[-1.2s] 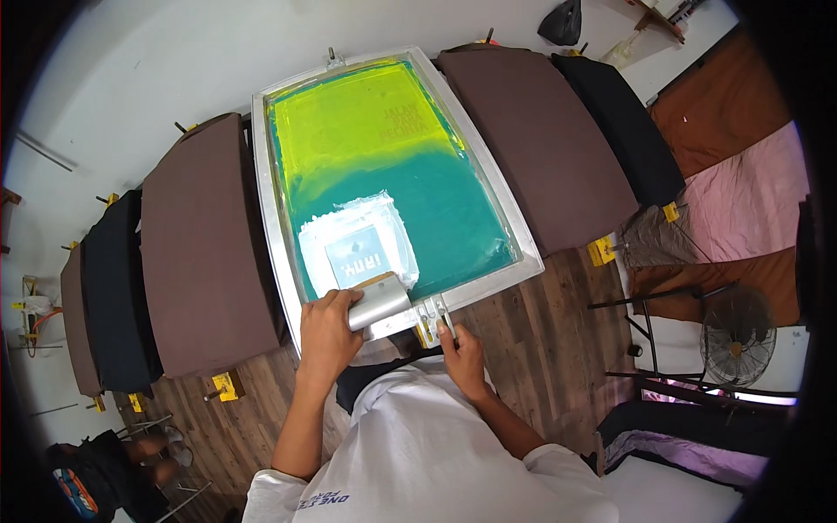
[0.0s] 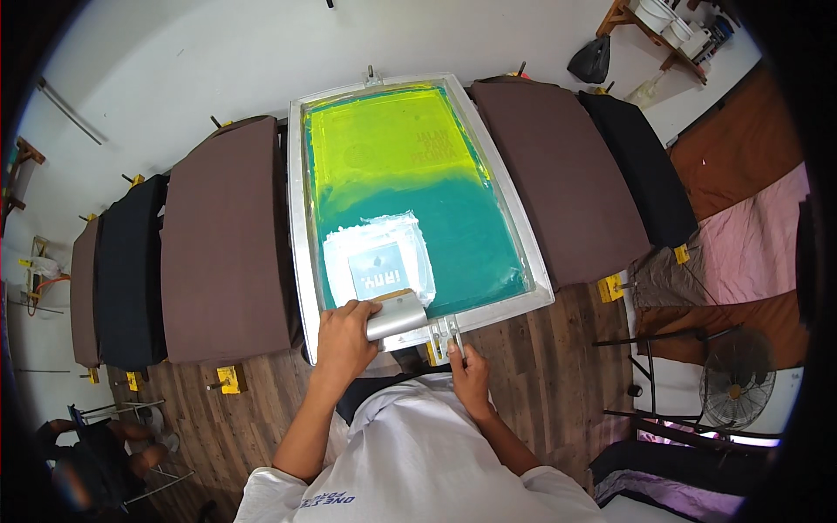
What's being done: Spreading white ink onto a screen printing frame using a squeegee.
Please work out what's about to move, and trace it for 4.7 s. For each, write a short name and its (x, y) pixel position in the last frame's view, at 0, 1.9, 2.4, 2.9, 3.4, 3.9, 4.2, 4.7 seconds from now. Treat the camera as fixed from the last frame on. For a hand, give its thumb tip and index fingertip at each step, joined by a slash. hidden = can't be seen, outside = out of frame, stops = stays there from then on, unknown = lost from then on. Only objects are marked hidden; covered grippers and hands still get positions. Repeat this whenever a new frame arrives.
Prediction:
squeegee with silver metal handle: (392, 315) (393, 316) (393, 315) (393, 315) (396, 316) (384, 287) (385, 294) (385, 276)
left hand: (368, 337)/(375, 309) (373, 341)/(376, 310) (371, 340)/(376, 309) (372, 339)/(375, 308) (372, 339)/(378, 310) (367, 302)/(376, 286) (366, 311)/(379, 287) (362, 289)/(376, 266)
right hand: (450, 347)/(459, 363) (451, 346)/(459, 361) (451, 345)/(461, 363) (450, 344)/(459, 361) (437, 343)/(448, 324) (412, 292)/(398, 283) (410, 299)/(393, 285) (409, 278)/(391, 262)

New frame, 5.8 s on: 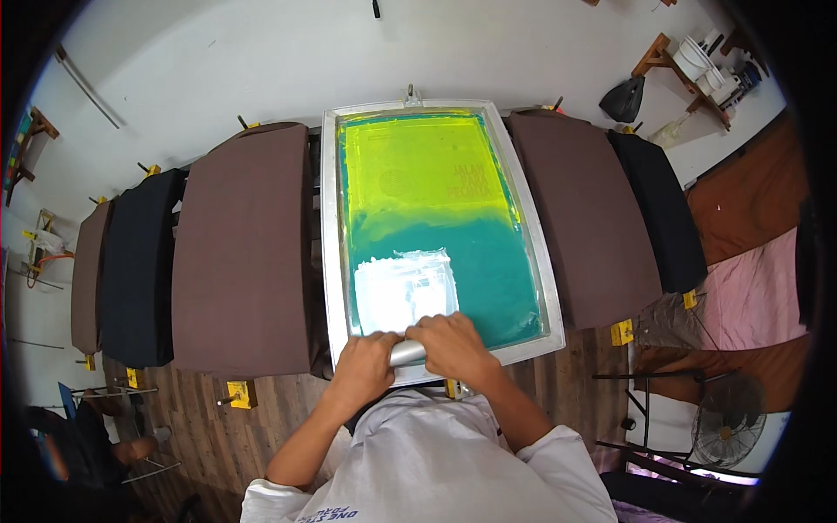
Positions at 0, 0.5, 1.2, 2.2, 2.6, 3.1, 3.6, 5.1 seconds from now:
squeegee with silver metal handle: (407, 350) (431, 299) (417, 329) (407, 316) (418, 356) (426, 298) (411, 294) (419, 325)
left hand: (384, 366)/(399, 340) (408, 309)/(418, 292) (396, 343)/(407, 325) (383, 330)/(397, 305) (398, 371)/(409, 349) (401, 305)/(416, 286) (387, 301)/(401, 280) (397, 351)/(411, 316)
right hand: (432, 349)/(414, 338) (448, 302)/(437, 289) (440, 343)/(423, 321) (428, 317)/(416, 301) (440, 364)/(426, 339) (445, 307)/(426, 285) (432, 295)/(412, 280) (444, 344)/(422, 316)

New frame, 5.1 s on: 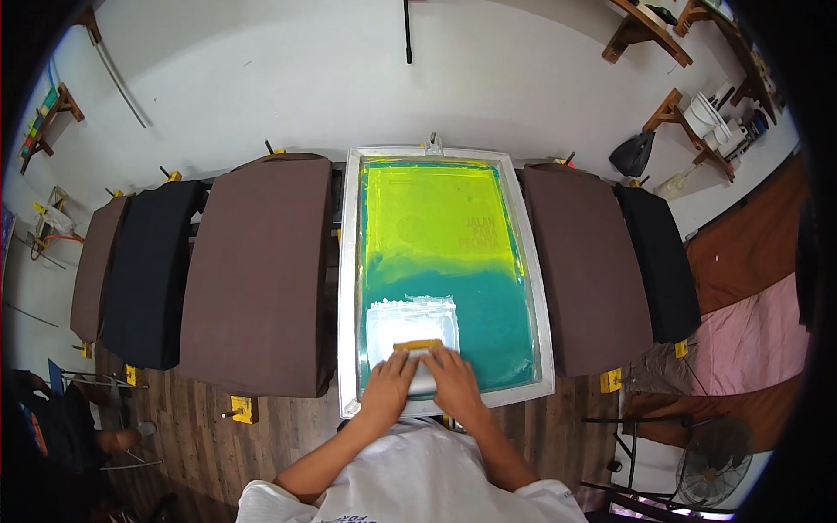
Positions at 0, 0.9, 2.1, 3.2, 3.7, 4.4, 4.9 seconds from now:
squeegee with silver metal handle: (420, 365) (411, 351) (412, 365) (414, 370) (414, 375) (414, 390) (413, 393)
left hand: (397, 387)/(413, 357) (388, 372)/(407, 340) (388, 387)/(407, 353) (392, 395)/(409, 364) (392, 401)/(409, 368) (393, 415)/(410, 382) (390, 418)/(409, 388)
right hand: (442, 384)/(424, 357) (435, 365)/(419, 342) (433, 382)/(417, 354) (436, 391)/(418, 361) (434, 397)/(418, 367) (437, 407)/(418, 378) (434, 413)/(417, 384)

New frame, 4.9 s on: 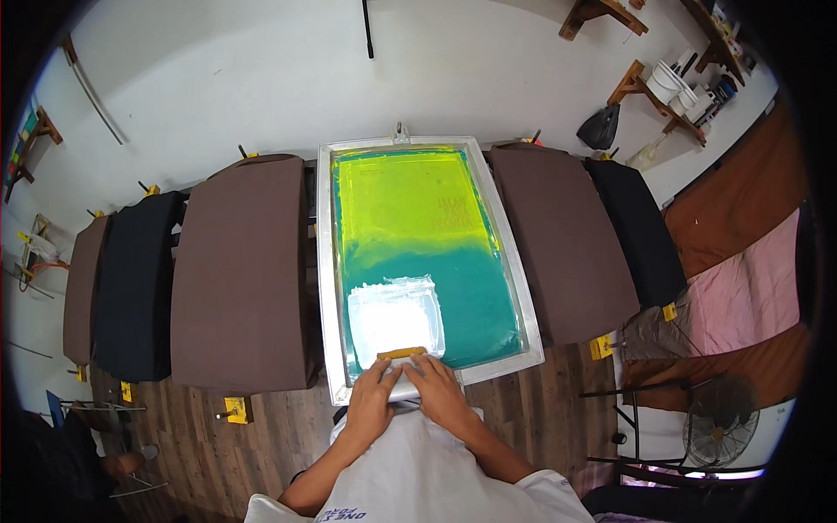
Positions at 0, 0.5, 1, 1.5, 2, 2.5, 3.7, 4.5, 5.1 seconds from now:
squeegee with silver metal handle: (403, 373) (403, 375) (392, 312) (401, 347) (397, 327) (402, 348) (407, 374) (407, 371) (415, 350)
left hand: (383, 400)/(398, 367) (384, 401)/(397, 366) (373, 321)/(385, 300) (382, 358)/(392, 337) (374, 336)/(389, 317) (378, 358)/(392, 341) (387, 388)/(397, 364) (388, 385)/(397, 361) (390, 360)/(409, 339)
right hand: (426, 391)/(406, 363) (427, 392)/(407, 366) (411, 315)/(397, 301) (419, 346)/(402, 332) (417, 331)/(404, 314) (424, 349)/(410, 339) (428, 388)/(410, 361) (431, 376)/(412, 358) (435, 359)/(421, 341)

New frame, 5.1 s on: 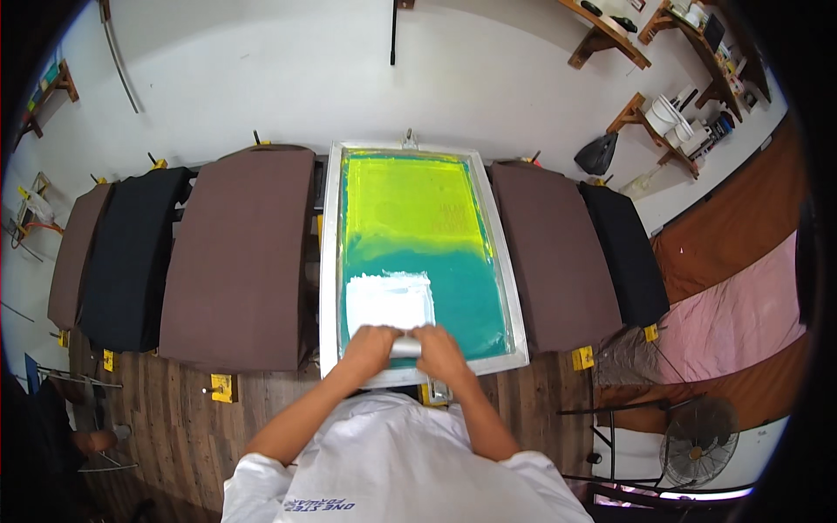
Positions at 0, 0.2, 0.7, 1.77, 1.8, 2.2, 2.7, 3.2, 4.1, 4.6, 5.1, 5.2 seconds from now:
squeegee with silver metal handle: (407, 345) (401, 349) (403, 371) (394, 299) (393, 301) (399, 357) (394, 327) (398, 321) (398, 359) (401, 332) (394, 327) (390, 333)
left hand: (382, 353)/(402, 334) (379, 358)/(396, 341) (382, 381)/(396, 359) (374, 307)/(387, 294) (374, 309)/(387, 296) (380, 370)/(393, 349) (374, 332)/(388, 317) (376, 327)/(390, 312) (377, 378)/(393, 352) (383, 346)/(397, 324) (374, 337)/(390, 314) (372, 350)/(388, 325)
right hand: (425, 356)/(413, 337) (423, 354)/(406, 337) (423, 377)/(406, 357) (412, 307)/(401, 294) (412, 309)/(401, 296) (417, 369)/(407, 348) (412, 338)/(398, 314) (416, 328)/(403, 309) (420, 377)/(404, 350) (421, 349)/(408, 323) (418, 340)/(402, 318) (414, 346)/(398, 322)

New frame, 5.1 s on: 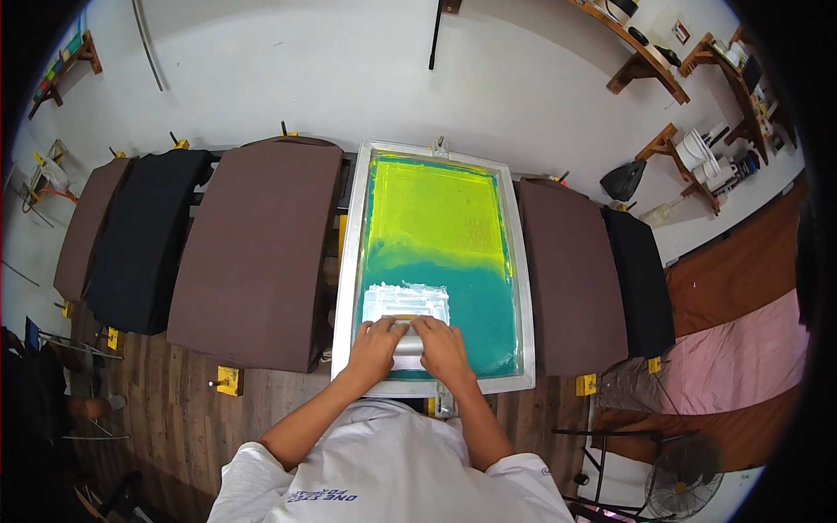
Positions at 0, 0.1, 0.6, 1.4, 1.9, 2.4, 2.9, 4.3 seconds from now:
squeegee with silver metal handle: (408, 339) (403, 344) (407, 337) (407, 358) (406, 341) (408, 350) (408, 358) (414, 364)
left hand: (387, 346)/(406, 325) (384, 359)/(402, 336) (385, 347)/(405, 328) (384, 378)/(406, 348) (384, 364)/(404, 335) (383, 374)/(402, 342) (384, 382)/(404, 351) (389, 383)/(408, 353)
right hand: (430, 353)/(416, 330) (425, 359)/(412, 334) (428, 348)/(416, 324) (428, 376)/(412, 348) (422, 362)/(412, 333) (424, 370)/(410, 344) (426, 384)/(411, 353) (436, 380)/(416, 353)

